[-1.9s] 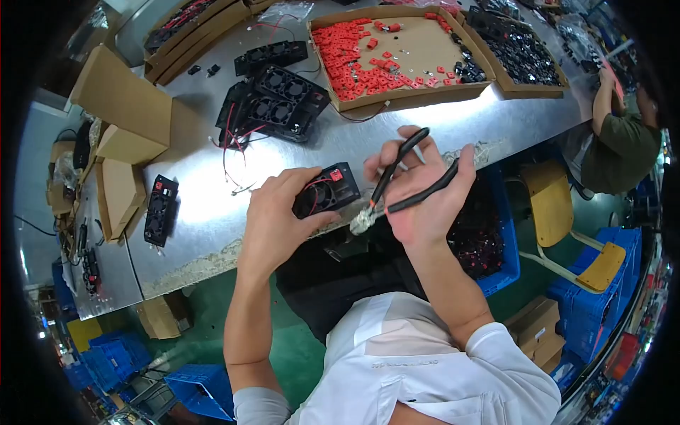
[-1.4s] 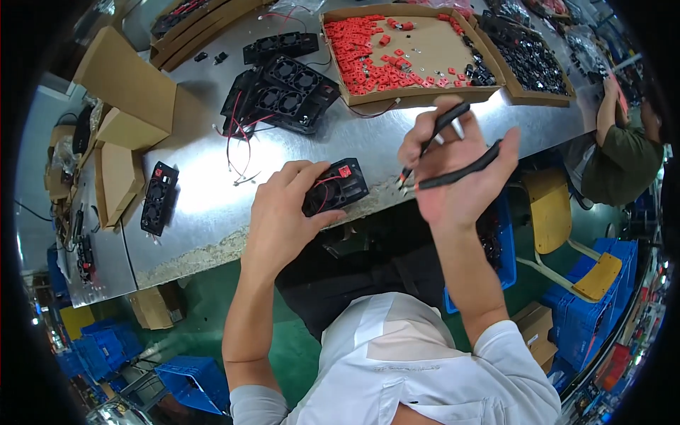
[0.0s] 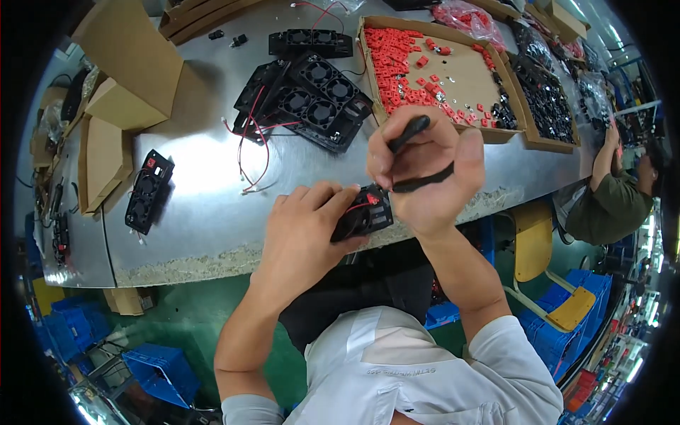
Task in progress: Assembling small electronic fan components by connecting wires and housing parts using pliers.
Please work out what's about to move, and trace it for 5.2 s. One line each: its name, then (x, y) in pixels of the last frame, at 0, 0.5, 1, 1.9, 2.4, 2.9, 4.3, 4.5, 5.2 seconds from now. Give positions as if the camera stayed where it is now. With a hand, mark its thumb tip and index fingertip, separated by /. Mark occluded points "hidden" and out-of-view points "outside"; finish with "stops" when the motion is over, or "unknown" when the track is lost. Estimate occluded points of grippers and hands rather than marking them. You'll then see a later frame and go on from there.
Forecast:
black-handled cutting pliers: (409, 165) (389, 199) (450, 179) (426, 158) (431, 179) (447, 188) (455, 181) (472, 179) (470, 174)
black dual-fan housing with wires: (356, 215) (323, 201) (350, 209) (358, 207) (357, 199) (354, 199) (357, 202) (356, 202) (165, 164)
left hand: (357, 240)/(356, 194) (327, 227)/(350, 188) (345, 238)/(355, 185) (353, 230)/(355, 183) (361, 225)/(352, 179) (357, 223)/(351, 175) (357, 227)/(360, 179) (350, 225)/(354, 178) (164, 183)/(155, 142)
right hand: (489, 127)/(385, 134) (472, 193)/(353, 217) (548, 163)/(458, 128) (526, 142)/(424, 95) (526, 201)/(443, 144) (543, 234)/(474, 144) (574, 195)/(467, 116) (501, 209)/(470, 134) (409, 233)/(426, 199)

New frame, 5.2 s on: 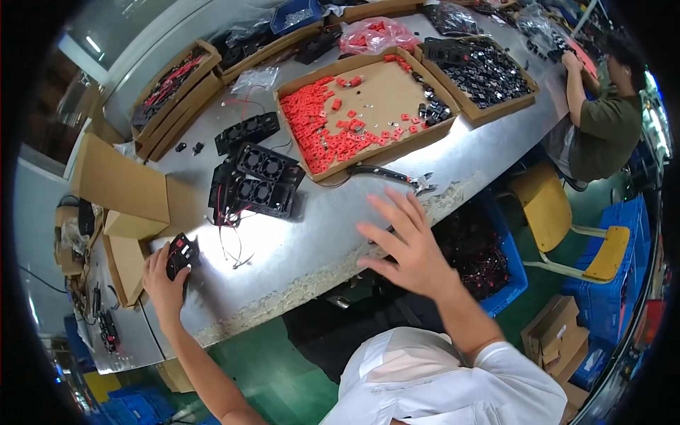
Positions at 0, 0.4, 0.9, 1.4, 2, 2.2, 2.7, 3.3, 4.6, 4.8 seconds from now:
black dual-fan housing with wires: (224, 191) (224, 191) (224, 191) (224, 191) (184, 194) (204, 240) (265, 247) (323, 267) (289, 249) (290, 252)
small red plastic clip: hidden hidden hidden hidden (240, 250) (280, 214) (313, 229) hidden hidden hidden
left hand: (182, 272)/(166, 244) (207, 276)/(194, 249) (434, 216)/(471, 208) (393, 243)/(392, 213) (203, 196)/(154, 196) (196, 234)/(183, 225) (211, 280)/(193, 242) (331, 303)/(321, 258) (261, 235)/(247, 214) (289, 257)/(267, 226)
right hand: (369, 260)/(366, 229) (398, 217)/(394, 207) (280, 61)/(286, 53) (364, 85)/(358, 74) (243, 252)/(229, 235) (291, 224)/(276, 214) (317, 241)/(308, 232) (338, 225)/(326, 223) (298, 224)/(282, 206) (307, 212)/(292, 195)

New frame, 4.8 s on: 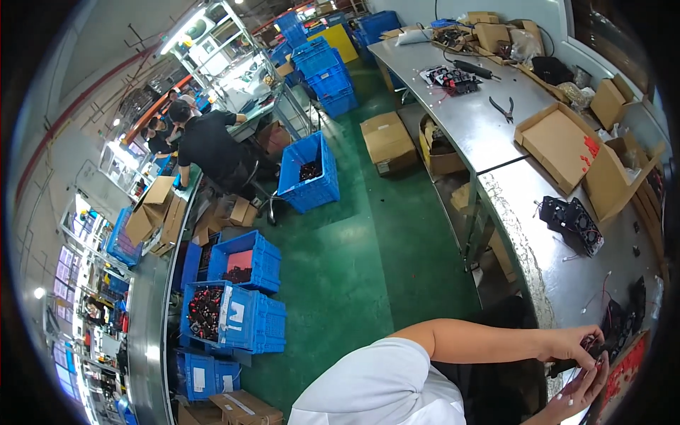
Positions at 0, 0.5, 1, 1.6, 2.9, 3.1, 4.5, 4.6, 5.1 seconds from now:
black dual-fan housing with wires: (579, 356) (568, 344) (570, 362) (569, 366) (563, 364) hidden (564, 366) stops
small red plastic clip: hidden (587, 364) (584, 374) hidden (574, 373) stops
left hand: (589, 368)/(602, 343) (575, 334)/(583, 332) (558, 383)/(587, 353) (553, 384)/(584, 366) (550, 368)/(581, 362) unknown
right hand: (598, 373)/(606, 358) (581, 367)/(592, 359) (578, 377)/(587, 369) (566, 389)/(581, 381) (569, 380)/(578, 378) (568, 379)/(577, 376) (615, 371)/(617, 369) (614, 372)/(616, 372) (588, 379)/(590, 375)

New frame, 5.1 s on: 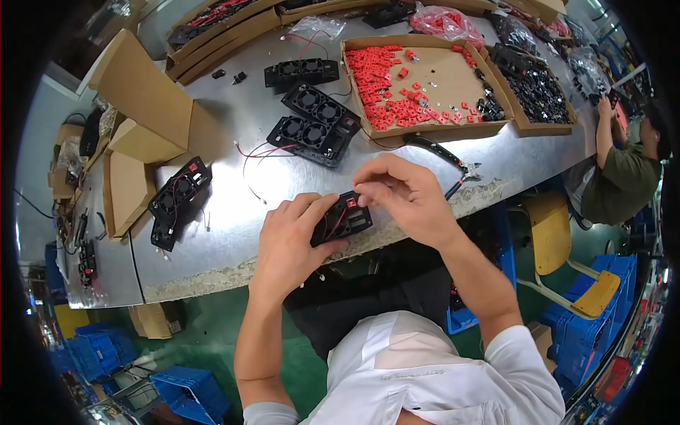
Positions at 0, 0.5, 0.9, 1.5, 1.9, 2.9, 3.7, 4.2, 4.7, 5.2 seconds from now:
black-handled cutting pliers: (450, 170) (450, 170) (450, 170) (450, 170) (450, 170) (435, 180) (377, 164) (373, 168) (386, 169) (379, 175)
small red plastic clip: (356, 183) (350, 200) stops
right hand: (362, 194)/(358, 188) (362, 200)/(355, 192) (361, 203)/(355, 192) (360, 204)/(355, 192) (358, 214)/(353, 199) (432, 199)/(431, 147) (458, 107)/(365, 139) (436, 116)/(354, 148) (467, 129)/(375, 140) (455, 130)/(366, 148)

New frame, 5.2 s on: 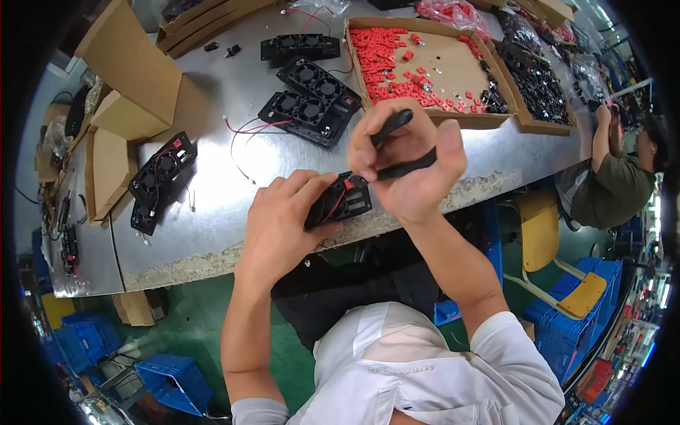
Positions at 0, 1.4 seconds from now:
black-handled cutting pliers: (391, 155) (404, 169)
right hand: (472, 115)/(372, 126) (497, 154)/(392, 118)

